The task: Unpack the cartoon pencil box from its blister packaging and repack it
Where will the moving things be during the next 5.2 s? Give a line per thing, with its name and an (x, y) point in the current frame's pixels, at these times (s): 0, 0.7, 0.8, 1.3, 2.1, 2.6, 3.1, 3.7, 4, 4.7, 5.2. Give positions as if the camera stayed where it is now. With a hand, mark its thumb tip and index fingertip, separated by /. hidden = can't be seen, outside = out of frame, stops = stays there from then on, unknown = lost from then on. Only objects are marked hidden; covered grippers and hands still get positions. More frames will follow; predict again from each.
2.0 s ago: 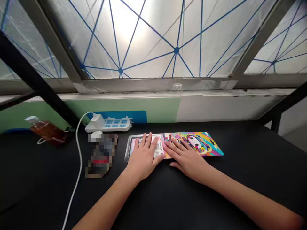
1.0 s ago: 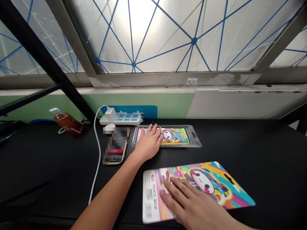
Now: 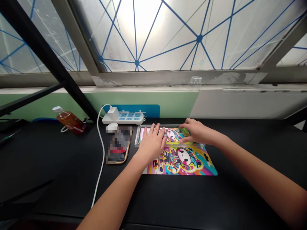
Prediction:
green cartoon pencil box: (167, 135) (178, 158) (174, 162) (175, 161) (183, 168) (182, 167) (177, 166) (169, 165) (171, 165) (172, 162) (171, 160)
left hand: (166, 137)/(164, 128) (153, 166)/(166, 159) (151, 173)/(162, 167) (155, 173)/(150, 150) (159, 179)/(146, 149) (154, 174)/(148, 155) (151, 169)/(148, 158) (154, 180)/(138, 149) (152, 176)/(140, 149) (143, 175)/(144, 151) (146, 172)/(140, 152)
right hand: (179, 141)/(179, 129) (211, 166)/(198, 161) (209, 173)/(196, 170) (200, 168)/(193, 153) (219, 161)/(216, 141) (213, 169)/(209, 154) (208, 163)/(206, 150) (170, 161)/(170, 153) (171, 157)/(171, 152) (176, 161)/(176, 157) (208, 175)/(201, 155)

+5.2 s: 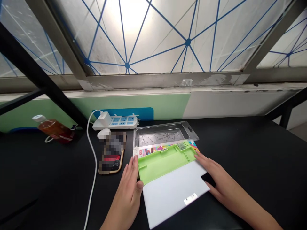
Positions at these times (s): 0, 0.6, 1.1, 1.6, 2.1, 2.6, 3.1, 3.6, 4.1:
colorful cartoon backing card: (161, 149) (161, 149) (161, 149) (161, 149) (175, 166) (187, 178) (208, 154) (218, 148) (225, 146)
clear plastic blister tray: (165, 134) (165, 134) (165, 134) (165, 134) (165, 134) (163, 138) (158, 146) (159, 146) (160, 145)
green cartoon pencil box: (167, 164) (168, 168) (170, 138) (164, 136) (162, 136) (161, 137) (157, 146) stops
left hand: (142, 181)/(135, 159) (146, 182)/(128, 156) (160, 151)/(148, 129) (155, 142)/(151, 132) (163, 140)/(156, 129) (160, 141)/(156, 131) (160, 146)/(154, 141) (163, 149)/(164, 138) (164, 149)/(165, 138)
right hand: (204, 176)/(196, 157) (196, 171)/(195, 156) (196, 143)/(193, 130) (183, 144)/(181, 133) (176, 185)/(167, 161) (187, 159)/(191, 158) (200, 135)/(208, 142) (198, 136)/(200, 141) (204, 133)/(206, 136)

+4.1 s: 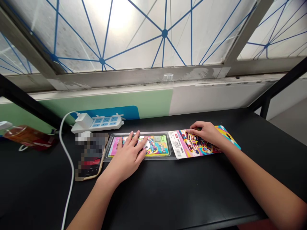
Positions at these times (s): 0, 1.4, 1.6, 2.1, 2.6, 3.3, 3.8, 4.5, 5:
colorful cartoon backing card: (203, 142) (161, 154) (156, 155) (161, 153) (153, 158) (155, 163) (152, 138) (154, 152) (170, 148)
clear plastic blister tray: (141, 146) hidden hidden hidden (145, 149) (151, 152) (148, 152) (136, 156) (129, 159)
green cartoon pencil box: (140, 146) hidden hidden hidden (149, 147) (151, 151) (151, 149) (137, 154) (128, 158)
left hand: (145, 149)/(148, 138) (118, 172)/(111, 152) (125, 178)/(123, 157) (119, 172)/(122, 157) (117, 169)/(108, 153) (121, 166)/(123, 156) (114, 169)/(114, 158) (116, 169)/(117, 161) (113, 168)/(113, 160)
right hand: (187, 130)/(190, 132) (149, 150)/(149, 139) (135, 156)/(136, 141) (183, 139)/(183, 138) (184, 149)/(187, 150) (174, 148)/(174, 140) (182, 146)/(185, 125) (151, 190)/(139, 162) (172, 164)/(165, 156)

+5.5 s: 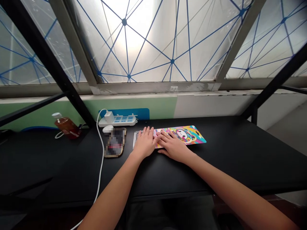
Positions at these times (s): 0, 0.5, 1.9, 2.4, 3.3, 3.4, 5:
colorful cartoon backing card: (176, 136) (202, 138) (163, 153) stops
clear plastic blister tray: (146, 139) (155, 136) (157, 129) stops
green cartoon pencil box: (150, 138) (155, 135) (156, 134) (157, 132) (163, 152) (162, 152) (161, 150)
left hand: (159, 134)/(154, 126) (154, 135)/(152, 129) (154, 134)/(154, 131) (147, 133)/(145, 125) (148, 165)/(140, 143) (148, 165)/(139, 142) (147, 162)/(137, 141)
right hand: (158, 149)/(155, 139) (193, 141)/(181, 134) (165, 138)/(164, 128) (168, 132)/(168, 126) (173, 162)/(169, 146) (169, 161)/(164, 147) (161, 145)/(160, 144)

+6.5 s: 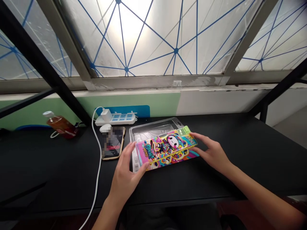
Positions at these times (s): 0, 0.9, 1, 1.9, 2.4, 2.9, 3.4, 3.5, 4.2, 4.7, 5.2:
colorful cartoon backing card: (168, 158) (166, 151) (166, 151) (200, 141) (205, 140) (199, 140) (197, 140) (198, 140) (170, 139) (173, 136) (170, 142)
clear plastic blister tray: (156, 128) (156, 128) (156, 128) (152, 137) (154, 138) (155, 138) (164, 140) (164, 140) hidden hidden (172, 131)
green cartoon pencil box: (166, 146) (157, 129) (157, 129) (151, 137) (152, 139) (152, 140) (163, 141) (164, 141) (168, 133) (171, 127) (168, 135)
left hand: (145, 159)/(134, 140) (160, 131)/(154, 123) (161, 131)/(156, 123) (161, 136)/(156, 134) (162, 139)/(159, 134) (164, 137)/(162, 132) (160, 132)/(158, 127) (159, 131)/(157, 126) (160, 134)/(157, 128) (160, 135)/(156, 130) (163, 146)/(156, 143)
right hand: (191, 146)/(189, 134) (163, 155)/(158, 145) (161, 164)/(155, 147) (187, 131)/(195, 136) (188, 128)/(193, 133) (184, 127)/(189, 132) (186, 132)/(188, 133) (188, 135)/(189, 132) (162, 133)/(160, 129) (182, 131)/(189, 128) (185, 142)/(187, 143)

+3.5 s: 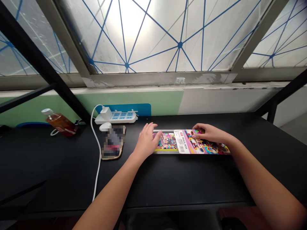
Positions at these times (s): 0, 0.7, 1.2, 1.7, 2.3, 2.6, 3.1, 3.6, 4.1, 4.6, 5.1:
colorful cartoon backing card: (201, 142) (173, 139) (173, 138) (170, 145) (170, 149) (168, 126) (158, 134) (163, 137) (167, 138) (177, 138) (183, 137)
clear plastic blister tray: (166, 142) hidden hidden (175, 133) (168, 138) (168, 137) hidden hidden hidden hidden (144, 141)
green cartoon pencil box: (165, 142) (169, 133) (173, 127) (170, 136) (168, 138) (169, 137) hidden hidden hidden (145, 141) (142, 137)
left hand: (160, 132)/(158, 126) (161, 135)/(158, 127) (161, 136)/(157, 130) (164, 147)/(157, 144) (164, 147)/(160, 131) (166, 145)/(164, 125) (160, 149)/(159, 137) (151, 148)/(152, 133) (153, 150)/(150, 133) (153, 150)/(149, 132) (160, 153)/(157, 134)
right hand: (191, 136)/(192, 133) (163, 134)/(162, 129) (185, 131)/(192, 129) (188, 143)/(190, 145) (176, 137)/(175, 127) (178, 138)/(178, 122) (167, 146)/(162, 142) (172, 153)/(166, 135) (183, 150)/(172, 138) (176, 154)/(168, 139) (164, 156)/(158, 136)

